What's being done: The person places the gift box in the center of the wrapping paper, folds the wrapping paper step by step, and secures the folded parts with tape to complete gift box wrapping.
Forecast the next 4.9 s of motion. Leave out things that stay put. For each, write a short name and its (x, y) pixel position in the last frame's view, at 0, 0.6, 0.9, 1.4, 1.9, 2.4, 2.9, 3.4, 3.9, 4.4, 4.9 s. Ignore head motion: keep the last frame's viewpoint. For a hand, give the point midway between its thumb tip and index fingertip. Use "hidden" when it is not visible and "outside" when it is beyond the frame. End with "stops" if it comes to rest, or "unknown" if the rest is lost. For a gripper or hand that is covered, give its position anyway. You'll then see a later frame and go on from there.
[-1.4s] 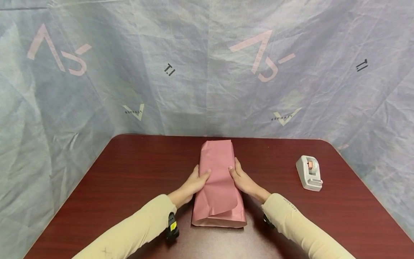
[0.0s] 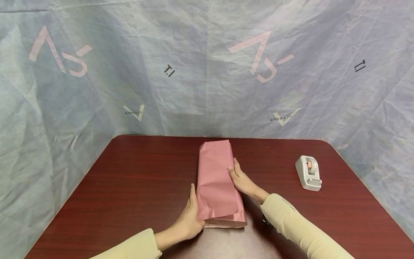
left hand: (198, 204) (201, 198) (198, 198) (201, 187) (203, 175) (207, 159) (210, 159) stops

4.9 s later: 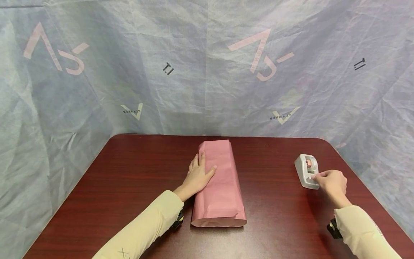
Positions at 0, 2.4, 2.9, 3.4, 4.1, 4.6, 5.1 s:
piece of clear tape: hidden (313, 183) (312, 188) (284, 180) (244, 168) (232, 168) (231, 167)
right hand: (317, 179) (312, 185) (312, 190) unknown

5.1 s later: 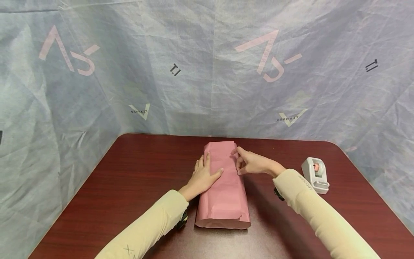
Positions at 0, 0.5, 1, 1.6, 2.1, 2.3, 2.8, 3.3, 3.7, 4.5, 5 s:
right hand: (235, 165) (233, 164) (240, 164) (239, 166) (235, 168) (235, 172) (234, 173) (233, 178) stops

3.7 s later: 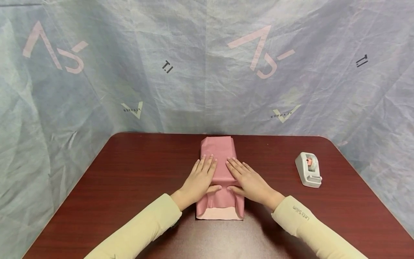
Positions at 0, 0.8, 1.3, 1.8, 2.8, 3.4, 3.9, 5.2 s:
left hand: (219, 174) (217, 176) (217, 176) (215, 177) (211, 175) (209, 175) (206, 173) (201, 177)

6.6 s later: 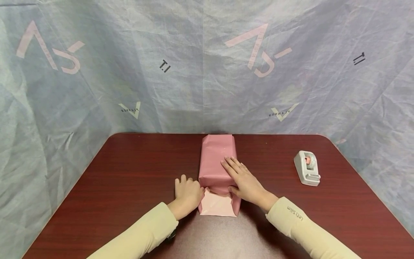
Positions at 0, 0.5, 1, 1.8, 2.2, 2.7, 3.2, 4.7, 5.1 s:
left hand: (200, 190) (202, 189) (207, 170) (211, 170) (210, 170) unknown

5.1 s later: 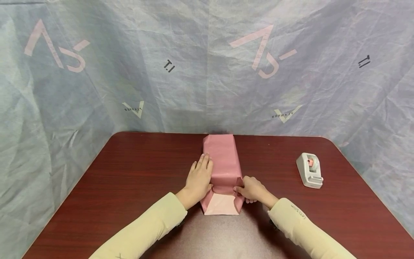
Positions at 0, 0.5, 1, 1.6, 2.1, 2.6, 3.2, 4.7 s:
left hand: (213, 173) (212, 173) (212, 173) (213, 173) (213, 173) (214, 174) (218, 173) (223, 177)
right hand: (239, 194) (242, 194) (247, 193) (240, 175) (232, 179) stops

